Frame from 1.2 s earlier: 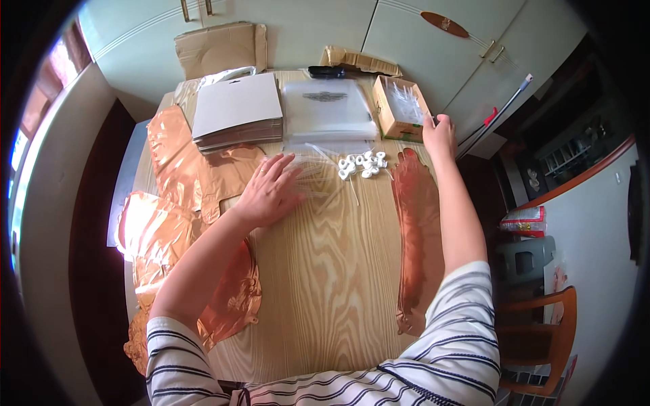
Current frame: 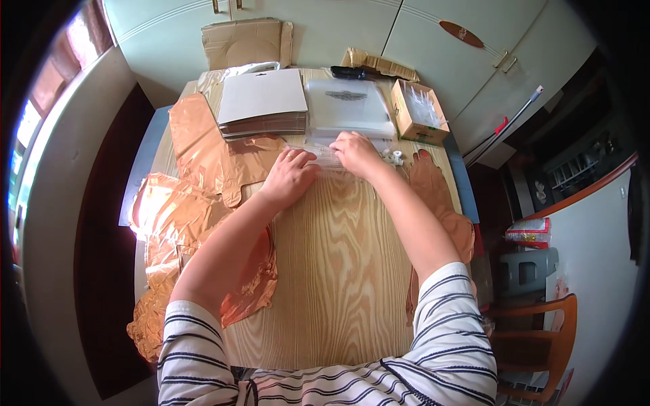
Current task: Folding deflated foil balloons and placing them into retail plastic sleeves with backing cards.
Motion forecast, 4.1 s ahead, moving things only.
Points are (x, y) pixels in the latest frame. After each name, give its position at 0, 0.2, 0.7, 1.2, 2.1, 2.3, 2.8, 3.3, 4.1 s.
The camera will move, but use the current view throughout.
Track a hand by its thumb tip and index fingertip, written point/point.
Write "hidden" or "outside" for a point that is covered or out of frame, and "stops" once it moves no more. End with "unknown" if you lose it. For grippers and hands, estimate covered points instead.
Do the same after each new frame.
rose gold foil letter A balloon: (208, 249) (208, 249) (208, 249) (208, 249) (187, 278) (194, 272) (191, 268) (182, 275) (282, 262)
bunch of clear plastic straws: (325, 158) (326, 156) (337, 154) (338, 150) (323, 153) stops
pile of small white ribbon rolls: (392, 157) (392, 157) (392, 157) (375, 160) (377, 166) stops
left hand: (312, 175)/(317, 167) (314, 167)/(318, 161) (318, 166)/(321, 157) (321, 163)/(317, 157) (219, 300)/(214, 292) (219, 295)/(216, 290) (218, 297)/(215, 294) (205, 290)/(204, 287) (239, 274)/(235, 251)
right hand: (337, 150)/(333, 148) (335, 147)/(331, 145) (365, 149)/(366, 146) (371, 167)/(378, 166) (276, 239)/(279, 239) (276, 195)/(274, 194) (327, 177)/(329, 180) (294, 201)/(305, 206) (354, 206)/(366, 184)

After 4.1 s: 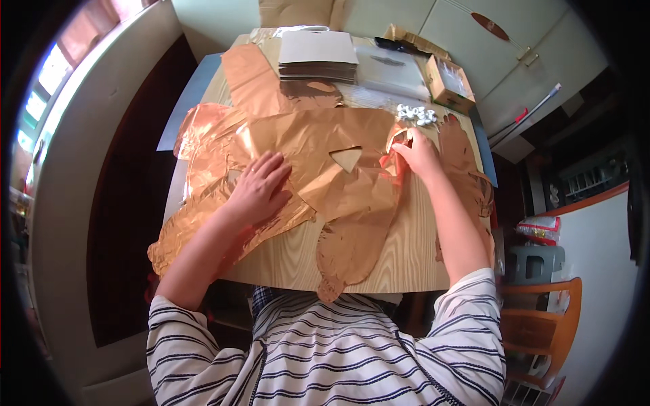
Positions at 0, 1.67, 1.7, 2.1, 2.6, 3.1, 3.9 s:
rose gold foil letter A balloon: (335, 178) (359, 204) (360, 204) (408, 212) (418, 215) (401, 210) (400, 193)
rose gold foil letter balloon: hidden (285, 201) (282, 202) (267, 192) (276, 179) (270, 171) (279, 178)
left hand: (287, 193)/(287, 169) (263, 195)/(258, 194) (255, 195)/(250, 195) (197, 173)/(196, 143) (240, 202)/(242, 158) (273, 190)/(262, 151) (267, 235)/(286, 190)
right hand: (394, 149)/(405, 133) (355, 200)/(364, 211) (363, 200)/(372, 211) (494, 189)/(479, 184) (480, 233)/(484, 232) (359, 240)/(368, 212) (348, 220)/(352, 195)

